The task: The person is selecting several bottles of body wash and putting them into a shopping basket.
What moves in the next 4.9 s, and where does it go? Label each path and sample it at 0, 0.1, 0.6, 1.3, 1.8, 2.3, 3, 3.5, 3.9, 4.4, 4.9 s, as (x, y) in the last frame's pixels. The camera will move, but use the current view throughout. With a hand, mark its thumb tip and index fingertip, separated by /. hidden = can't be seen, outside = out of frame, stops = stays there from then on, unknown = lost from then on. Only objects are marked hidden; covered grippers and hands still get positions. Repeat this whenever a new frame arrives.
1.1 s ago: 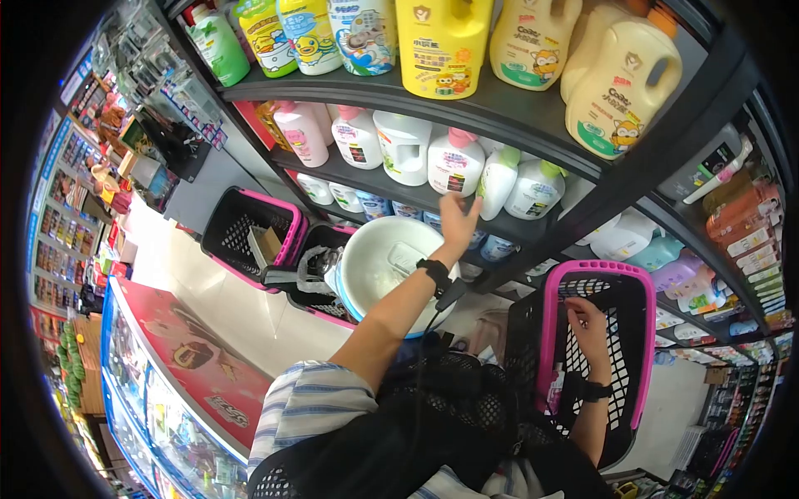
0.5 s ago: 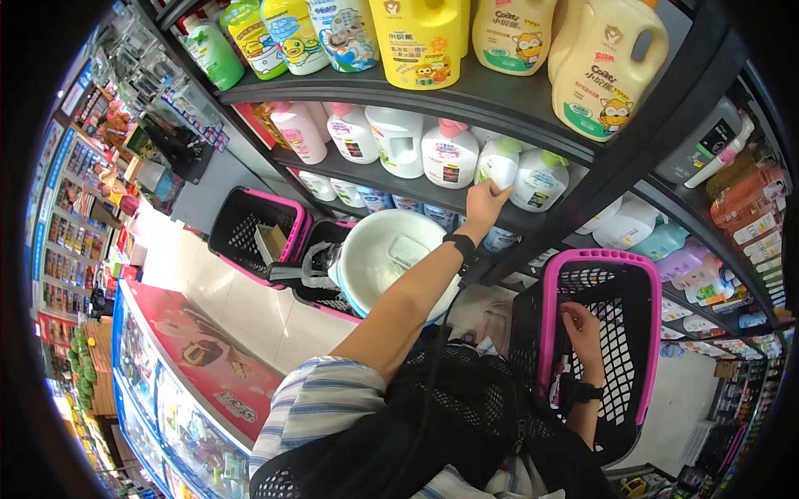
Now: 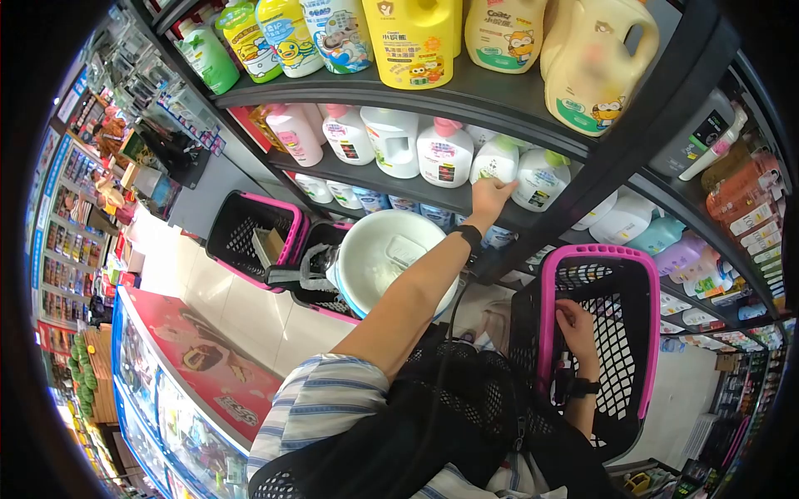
white and magenta LUX body wash bottle: (561, 379) (561, 379) (561, 379) (561, 371) (546, 368) (600, 337) (432, 223) (412, 304) (469, 456) outside outside
left hand: (517, 184)/(507, 195) (517, 182)/(505, 193) (544, 215)/(541, 216) (582, 306)/(572, 302) (581, 303)/(576, 301) (587, 307)/(578, 306) (339, 319)/(338, 321) (380, 289)/(386, 288) (486, 418)/(511, 388) outside outside
right hand: (559, 312)/(557, 303) (558, 312)/(556, 303) (593, 342)/(594, 335) (549, 387)/(559, 388) (531, 374)/(549, 376) (582, 354)/(590, 335) (451, 239)/(456, 227) (426, 323)/(432, 302) (455, 461)/(492, 423) outside outside

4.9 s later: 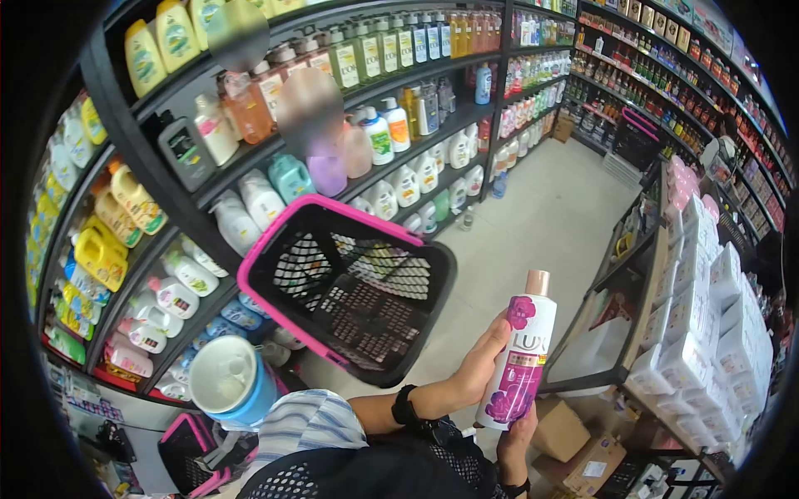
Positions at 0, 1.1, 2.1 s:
white and magenta LUX body wash bottle: (521, 353) (560, 158) (511, 105)
left hand: (501, 316)/(528, 310) (546, 140)/(552, 147) (518, 101)/(509, 100)
right hand: (527, 420)/(513, 388) (568, 177)/(563, 177) (522, 117)/(523, 113)

